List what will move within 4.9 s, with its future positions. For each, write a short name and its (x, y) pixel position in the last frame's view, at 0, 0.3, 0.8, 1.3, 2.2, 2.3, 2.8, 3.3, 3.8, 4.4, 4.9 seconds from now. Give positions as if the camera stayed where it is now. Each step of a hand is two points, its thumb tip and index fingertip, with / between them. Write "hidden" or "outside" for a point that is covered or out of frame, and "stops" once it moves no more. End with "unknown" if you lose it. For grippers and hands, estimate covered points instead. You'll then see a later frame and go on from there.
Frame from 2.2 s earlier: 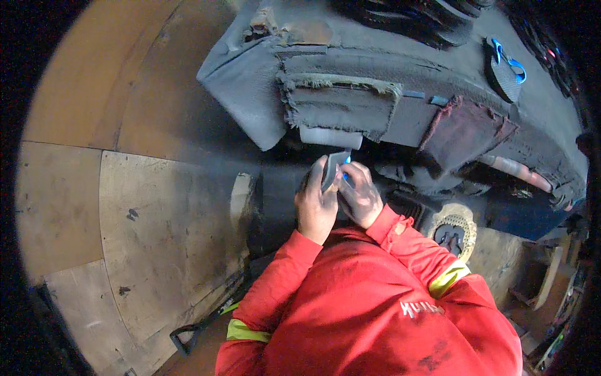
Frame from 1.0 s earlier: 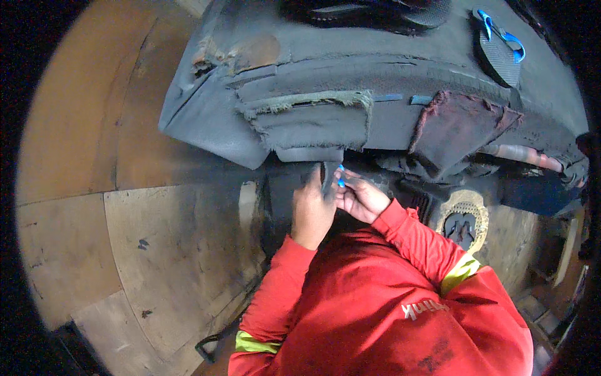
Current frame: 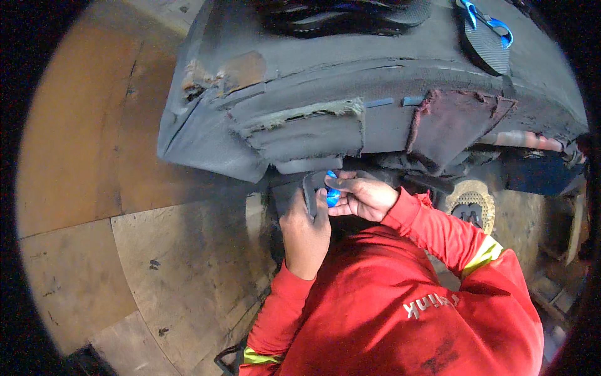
black flip-flop with blue strap: (316, 192) (316, 209) (315, 198) (307, 190) (306, 208) (307, 212) (321, 211) (318, 205) (330, 196) (318, 196) (316, 218)
left hand: (322, 191)/(312, 189) (320, 226)/(305, 210) (325, 219)/(303, 202) (313, 198)/(298, 182) (301, 233)/(284, 219) (310, 233)/(289, 216) (326, 250)/(304, 227) (322, 203)/(318, 189) (335, 210)/(326, 181) (321, 198)/(315, 185) (322, 191)/(323, 192)
right hand: (330, 178)/(325, 183) (328, 201)/(317, 192) (320, 189)/(312, 178) (317, 184)/(312, 180) (321, 207)/(324, 189) (321, 209)/(321, 189) (329, 223)/(327, 175) (324, 223)/(314, 202) (339, 221)/(331, 190) (320, 224)/(312, 209) (325, 209)/(316, 198)

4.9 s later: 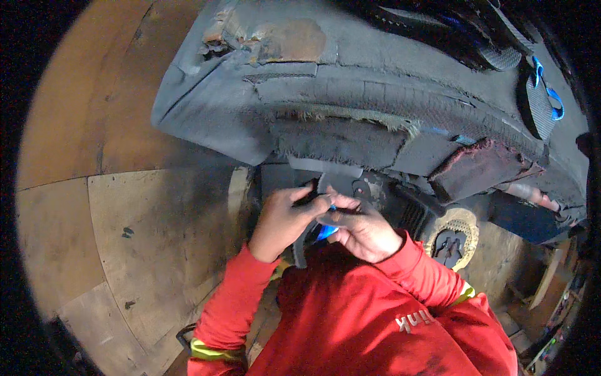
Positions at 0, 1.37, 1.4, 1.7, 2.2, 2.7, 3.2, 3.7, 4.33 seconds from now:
black flip-flop with blue strap: (316, 221) (315, 220) (316, 219) (333, 208) (329, 188) (332, 184) (331, 199) (319, 192) (344, 190)
left hand: (329, 195)/(327, 194) (329, 195)/(331, 198) (333, 188)/(335, 194) (336, 206)/(345, 190) (339, 189)/(330, 172) (345, 173)/(336, 179) (327, 206)/(321, 186) (328, 195)/(314, 185) (347, 190)/(337, 180)
right hand: (328, 215)/(319, 200) (323, 214)/(316, 200) (325, 209)/(317, 198) (334, 219)/(331, 198) (328, 210)/(324, 194) (329, 209)/(326, 203) (346, 219)/(364, 186) (338, 184)/(325, 180) (353, 188)/(341, 186)

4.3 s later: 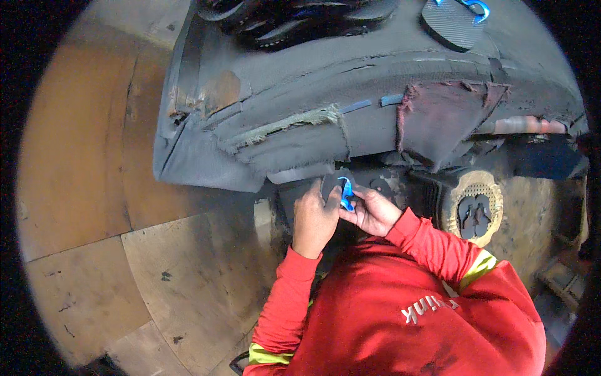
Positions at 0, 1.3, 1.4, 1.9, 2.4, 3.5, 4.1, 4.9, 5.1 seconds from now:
black flip-flop with blue strap: (337, 190) (324, 222) (325, 221) (334, 194) (335, 205) (335, 208) (319, 200) (323, 203) (327, 194)
left hand: (335, 188)/(326, 183) (329, 251)/(311, 233) (335, 248)/(309, 218) (328, 194)/(320, 179) (334, 226)/(325, 199) (337, 219)/(333, 183) (321, 205)/(313, 182) (323, 218)/(320, 189) (328, 203)/(318, 185)
right hand: (347, 186)/(336, 187) (331, 218)/(323, 196) (329, 221)/(319, 198) (335, 188)/(325, 178) (338, 208)/(327, 194) (340, 197)/(329, 188) (327, 237)/(320, 184) (340, 230)/(323, 197) (335, 215)/(322, 195)

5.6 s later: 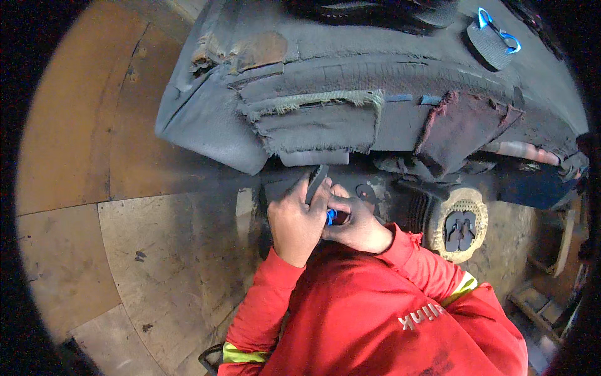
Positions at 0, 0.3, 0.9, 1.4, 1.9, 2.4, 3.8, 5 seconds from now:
black flip-flop with blue strap: (321, 196) (325, 202) (336, 185) (326, 185) (339, 190) (325, 184) (314, 191) (334, 186)
left hand: (327, 181)/(319, 177) (329, 177)/(318, 184) (333, 188)/(329, 172) (328, 184)/(316, 170) (339, 170)/(332, 170) (330, 182)/(318, 172) (310, 209)/(298, 187) (328, 201)/(317, 190)
right hand: (317, 234)/(314, 209) (328, 233)/(321, 212) (350, 216)/(334, 188) (330, 220)/(323, 199) (341, 219)/(336, 192) (337, 221)/(330, 201) (343, 173)/(322, 172) (361, 183)/(355, 185)

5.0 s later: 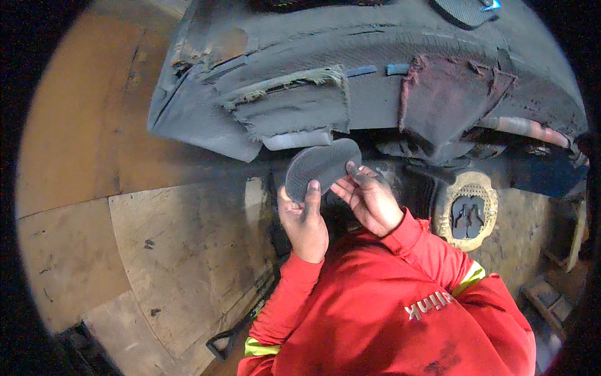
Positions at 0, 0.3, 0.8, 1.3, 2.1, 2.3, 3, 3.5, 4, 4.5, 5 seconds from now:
black flip-flop with blue strap: (322, 168) (305, 191) (339, 187) (332, 164) (331, 186) (318, 175) (326, 164) (301, 185) (348, 106) (368, 100) (381, 81)
black flip-flop with blue strap: (467, 9) (467, 9) (467, 9) (467, 9) (467, 9) (467, 9) (467, 9) (467, 9) (464, 2) (494, 47) (450, 82)
left hand: (312, 182)/(304, 172) (305, 220)/(293, 217) (329, 159)/(329, 161) (311, 177)/(306, 170) (311, 180)/(306, 169) (310, 168)/(301, 158) (303, 171)/(299, 164) (272, 216)/(267, 206) (340, 164)/(323, 147) (377, 161)/(343, 121) (357, 141)/(356, 100)
right hand: (351, 165)/(347, 167) (332, 169)/(326, 169) (349, 174)/(348, 179) (380, 148)/(365, 174) (336, 213)/(337, 173) (322, 202)/(322, 167) (340, 192)/(323, 159) (325, 216)/(288, 196) (474, 9)/(505, 3) (524, 59)/(515, 27) (462, 122)/(452, 100)

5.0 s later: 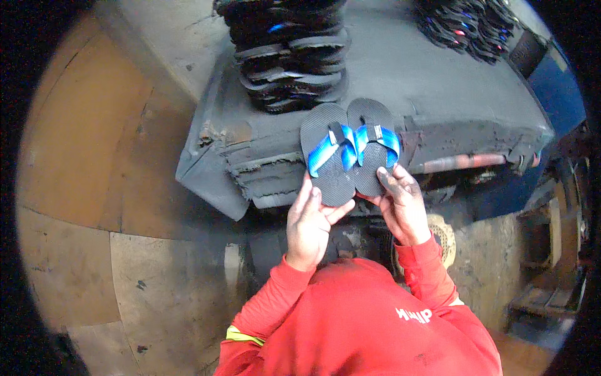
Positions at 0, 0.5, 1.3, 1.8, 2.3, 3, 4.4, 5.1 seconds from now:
black flip-flop with blue strap: (329, 153) (329, 154) (428, 230) (427, 249) (429, 243) stops
black flip-flop with blue strap: (373, 146) (373, 156) (445, 253) (430, 266) (426, 265) (431, 258) stops
dark gray flip-flop: hidden hidden hidden hidden hidden outside (268, 208) (276, 205)
left hand: (315, 190)/(314, 167) (330, 195)/(322, 174) (423, 246)/(428, 240) (424, 259)/(429, 253) (373, 249)/(372, 245) (290, 50)/(285, 51) (285, 206)/(280, 203) (292, 206)/(287, 210)
right hand: (382, 169)/(376, 157) (376, 181)/(377, 161) (429, 261)/(431, 258) (417, 268)/(416, 273) (415, 268)/(413, 270) (400, 255)/(407, 262) (291, 236)/(283, 218) (300, 235)/(293, 219)

